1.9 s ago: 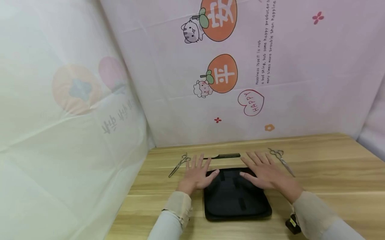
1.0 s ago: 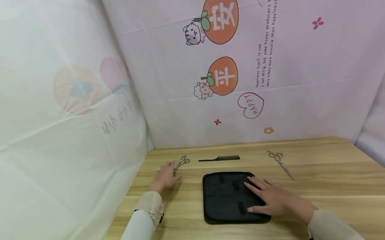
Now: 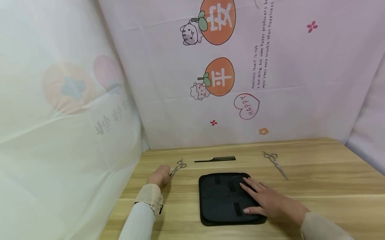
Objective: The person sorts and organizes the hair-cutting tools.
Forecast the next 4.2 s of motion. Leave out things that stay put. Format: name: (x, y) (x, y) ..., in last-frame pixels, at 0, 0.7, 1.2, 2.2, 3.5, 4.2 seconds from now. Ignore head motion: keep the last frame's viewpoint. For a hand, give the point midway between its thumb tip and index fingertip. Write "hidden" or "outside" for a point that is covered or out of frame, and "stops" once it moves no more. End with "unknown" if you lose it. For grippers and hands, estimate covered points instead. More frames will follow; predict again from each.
silver hair scissors: (176, 169) (181, 174) (194, 172) (219, 179) (238, 175) (242, 177)
left hand: (170, 178) (174, 183) (186, 180) (210, 184) (217, 179) (212, 191)
right hand: (246, 196) (246, 197) (246, 196) (236, 176) (248, 175) (253, 180)

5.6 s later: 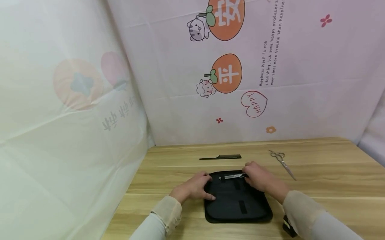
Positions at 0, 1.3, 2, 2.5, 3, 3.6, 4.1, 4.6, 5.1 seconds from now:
silver hair scissors: (236, 176) (231, 177) stops
right hand: (248, 177) (246, 180) (242, 181) (240, 181) (239, 181) (239, 180) (260, 170) (289, 169) (294, 173)

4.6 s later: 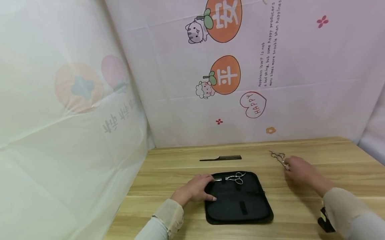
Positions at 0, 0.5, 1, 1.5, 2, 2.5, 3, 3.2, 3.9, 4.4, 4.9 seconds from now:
silver hair scissors: (284, 163) (284, 164) (283, 166) (269, 165) (253, 170) (245, 178) (235, 186) (233, 189) (229, 192) (224, 190) (216, 188)
left hand: (219, 190) (219, 190) (219, 191) (219, 191) (219, 190) (216, 186) (225, 184) (229, 188) (228, 195) (222, 193) (216, 190)
right hand: (289, 170) (294, 173) (294, 174) (285, 176) (272, 179) (264, 185) (256, 191) (252, 193) (247, 195) (256, 192) (258, 194)

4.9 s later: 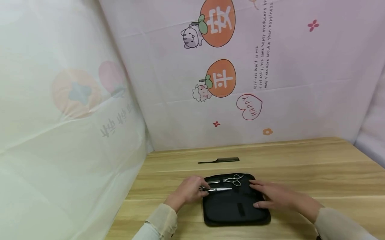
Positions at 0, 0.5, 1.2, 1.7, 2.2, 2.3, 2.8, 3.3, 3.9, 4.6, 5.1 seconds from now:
silver hair scissors: (213, 189) (216, 189) (223, 189) (225, 190) (227, 190) (227, 190) (227, 189) (229, 190) (231, 189) (234, 189) (235, 189)
left hand: (213, 192) (216, 192) (222, 192) (222, 191) (224, 191) (223, 191) (220, 192) (222, 192) (224, 192) (229, 193) (229, 194)

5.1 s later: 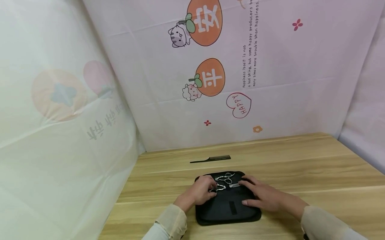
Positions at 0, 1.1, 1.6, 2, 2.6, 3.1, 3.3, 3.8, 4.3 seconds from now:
black tail comb: (212, 159) (212, 159) (212, 159) (211, 162) (211, 167) (211, 168) (210, 169) (211, 168) (220, 179)
left hand: (221, 192) (215, 177) (206, 163) (202, 170) (200, 174) (199, 175) (199, 175) (197, 175) (203, 181)

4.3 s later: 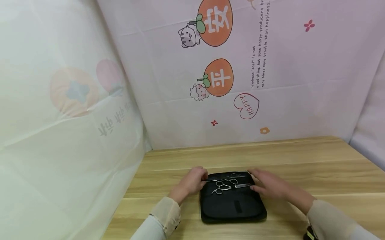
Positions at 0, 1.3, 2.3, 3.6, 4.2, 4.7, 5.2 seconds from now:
black tail comb: (226, 179) (254, 187) (271, 203) (247, 208) (241, 210) (238, 210) (237, 210)
left hand: (209, 181) (222, 188) (223, 192) stops
right hand: (252, 179) (271, 191) (293, 204) (272, 208) (265, 209) stops

